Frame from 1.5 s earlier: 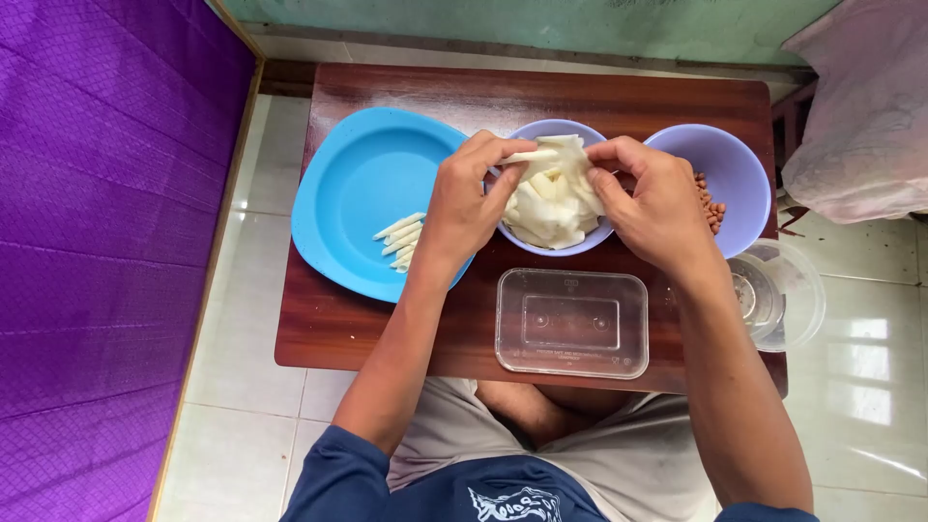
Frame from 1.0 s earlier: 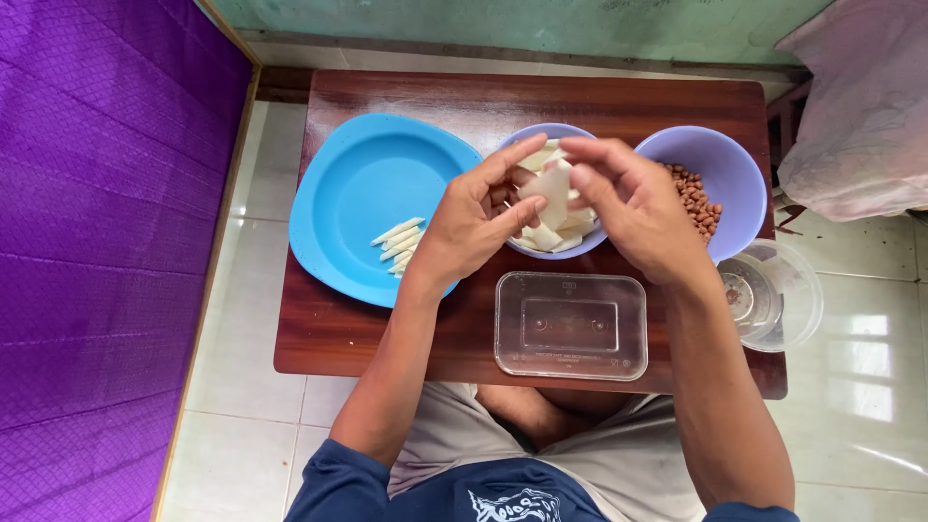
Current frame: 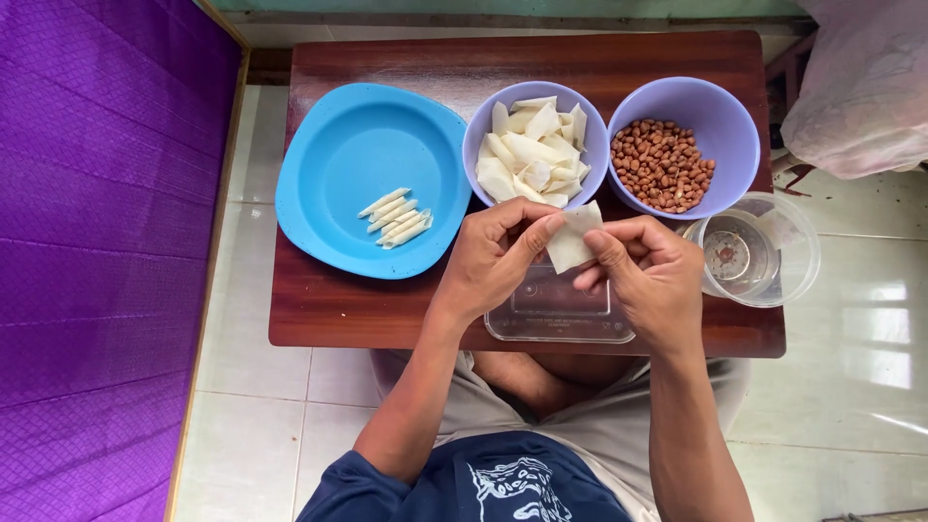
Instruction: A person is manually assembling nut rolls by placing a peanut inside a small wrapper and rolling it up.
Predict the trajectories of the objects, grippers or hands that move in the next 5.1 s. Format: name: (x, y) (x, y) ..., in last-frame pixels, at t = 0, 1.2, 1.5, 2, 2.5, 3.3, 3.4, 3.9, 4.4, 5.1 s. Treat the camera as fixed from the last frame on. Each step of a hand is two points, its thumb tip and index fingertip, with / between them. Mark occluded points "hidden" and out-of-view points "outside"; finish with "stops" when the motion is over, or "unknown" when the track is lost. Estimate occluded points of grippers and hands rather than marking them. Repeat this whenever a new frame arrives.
small white pastry wrapper: (573, 236) (580, 255) (579, 251) (579, 258) (566, 266) (560, 263) (563, 266) (574, 264) (563, 249) (568, 239)
left hand: (558, 221)/(569, 219) (578, 239)/(593, 236) (569, 233)/(587, 228) (553, 253)/(577, 248) (561, 257)/(573, 229) (562, 259)/(571, 238) (558, 255)/(569, 241) (563, 256)/(579, 241) (544, 248)/(559, 228) (573, 269)/(575, 262)
right hand: (593, 235)/(595, 236) (599, 234)/(605, 231) (601, 239)/(598, 233) (602, 253)/(589, 261) (585, 263)/(590, 231) (573, 268)/(576, 248) (574, 267)/(578, 254) (587, 259)/(590, 257) (566, 275)/(573, 268) (584, 264)/(582, 261)

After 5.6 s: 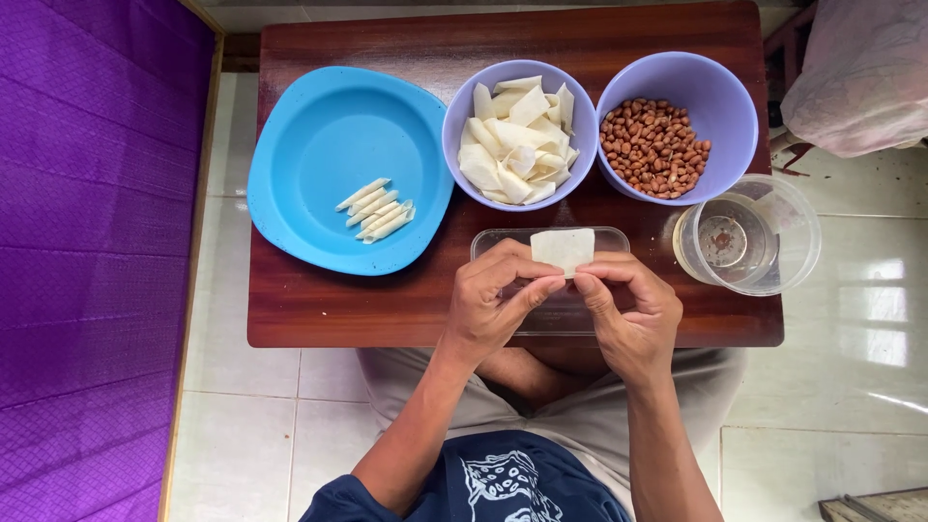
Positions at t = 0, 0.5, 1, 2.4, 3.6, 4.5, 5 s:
small white pastry wrapper: (563, 249) (566, 255) (560, 270) (560, 283) (579, 271) (562, 289) (557, 284)
left hand: (559, 281)/(562, 274) (565, 281)/(544, 233) (555, 273)/(535, 220) (552, 274)/(555, 267) (534, 263)/(545, 250) (547, 289)/(546, 279) (542, 289)/(542, 281)
right hand: (577, 272)/(579, 270) (571, 277)/(591, 271) (580, 281)/(596, 235) (579, 267)/(584, 261) (593, 276)/(599, 260) (567, 309)/(563, 305) (567, 310)/(560, 306)

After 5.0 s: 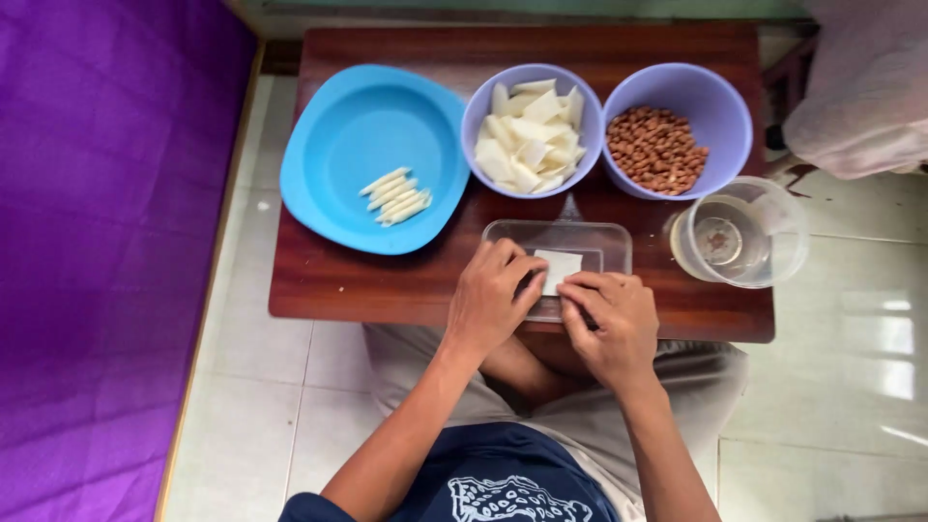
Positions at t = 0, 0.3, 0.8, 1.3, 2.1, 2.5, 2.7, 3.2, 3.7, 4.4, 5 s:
left hand: (543, 276)/(543, 269) (541, 276)/(542, 275) (599, 189)/(605, 162) (604, 190)/(604, 165) (604, 191)/(603, 168) (601, 189)/(602, 167) (601, 188)/(603, 164) (542, 258)/(551, 241) (542, 293)/(541, 276) (535, 288)/(538, 279) (536, 291)/(534, 283)
right hand: (565, 295)/(559, 291) (564, 297)/(558, 290) (612, 176)/(611, 127) (635, 142)/(627, 127) (654, 177)/(647, 168) (662, 160)/(655, 155) (672, 156)/(662, 149) (606, 235)/(599, 230) (568, 278)/(562, 273) (566, 275)/(555, 264) (545, 280)/(557, 277)

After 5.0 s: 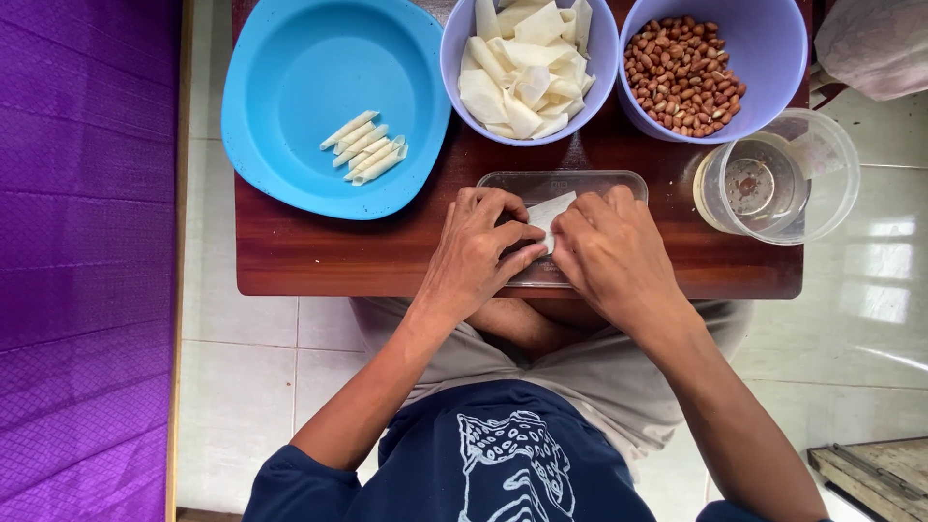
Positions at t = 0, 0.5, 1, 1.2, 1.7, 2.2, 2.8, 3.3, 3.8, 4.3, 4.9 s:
right hand: (553, 235)/(566, 231) (576, 239)/(570, 235) (571, 241)/(567, 237) (567, 238)/(559, 238) (565, 233)/(560, 224) (561, 241)/(558, 230) (564, 240)/(564, 238) (560, 246)/(561, 238) (560, 247)/(558, 241) (560, 252)/(555, 238) (556, 241)/(557, 235)

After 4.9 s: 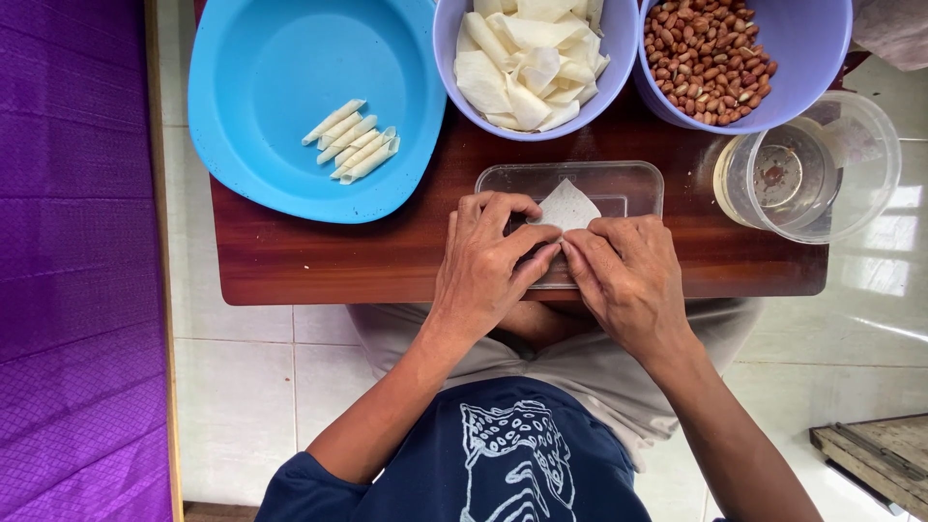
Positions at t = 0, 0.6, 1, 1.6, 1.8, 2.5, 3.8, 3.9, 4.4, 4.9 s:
small white pastry wrapper: (567, 207) (570, 209) (570, 212) (567, 212) (568, 214) (583, 241) (589, 262) (577, 256) (587, 216) (584, 236)
left hand: (557, 246)/(556, 239) (557, 248)/(554, 241) (556, 247)/(557, 236) (555, 246)/(555, 241) (558, 247)/(557, 245) (561, 249)/(569, 243) (576, 251)/(584, 242) (574, 247)/(576, 230) (578, 210)/(588, 200) (556, 228)/(583, 228)
right hand: (567, 244)/(568, 237) (571, 244)/(566, 237) (570, 245)/(569, 238) (570, 243)/(570, 229) (565, 247)/(570, 243) (602, 253)/(599, 251) (585, 238)/(595, 211) (592, 222)/(595, 206) (605, 206)/(616, 174) (614, 229)/(597, 248)

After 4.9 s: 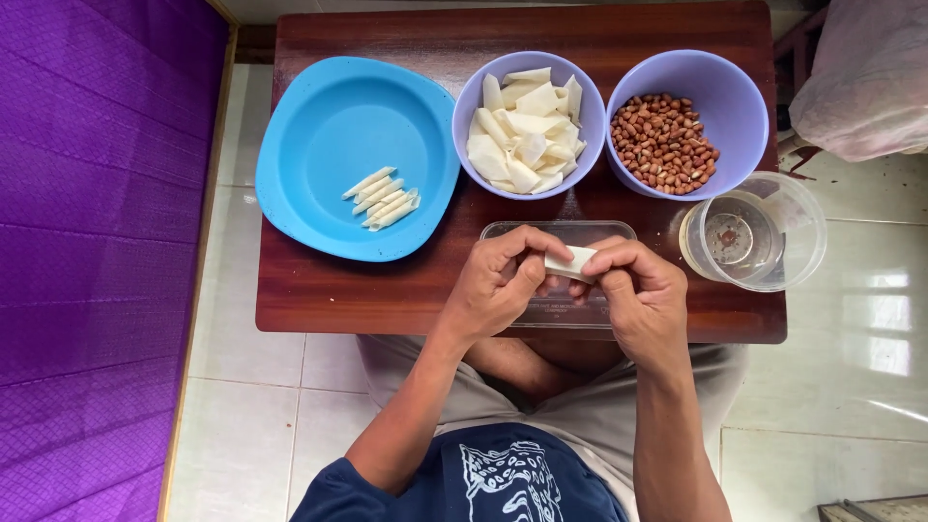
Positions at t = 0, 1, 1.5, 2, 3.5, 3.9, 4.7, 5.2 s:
small white pastry wrapper: (571, 262) (605, 266) (584, 270) (572, 259) (582, 272) (579, 266) (581, 273) (586, 266)
left hand: (548, 254)/(570, 255) (545, 247)/(559, 225) (570, 260)/(577, 249) (565, 244)/(567, 233) (565, 261)/(575, 250) (569, 252)/(573, 243) (578, 255)/(580, 242) (580, 250)/(587, 243)
right hand: (595, 258)/(582, 273) (626, 267)/(639, 242) (598, 257)/(599, 246) (576, 268)/(581, 270) (600, 273)/(612, 232) (591, 270)/(602, 231) (599, 251)/(594, 252) (595, 254)/(590, 251)

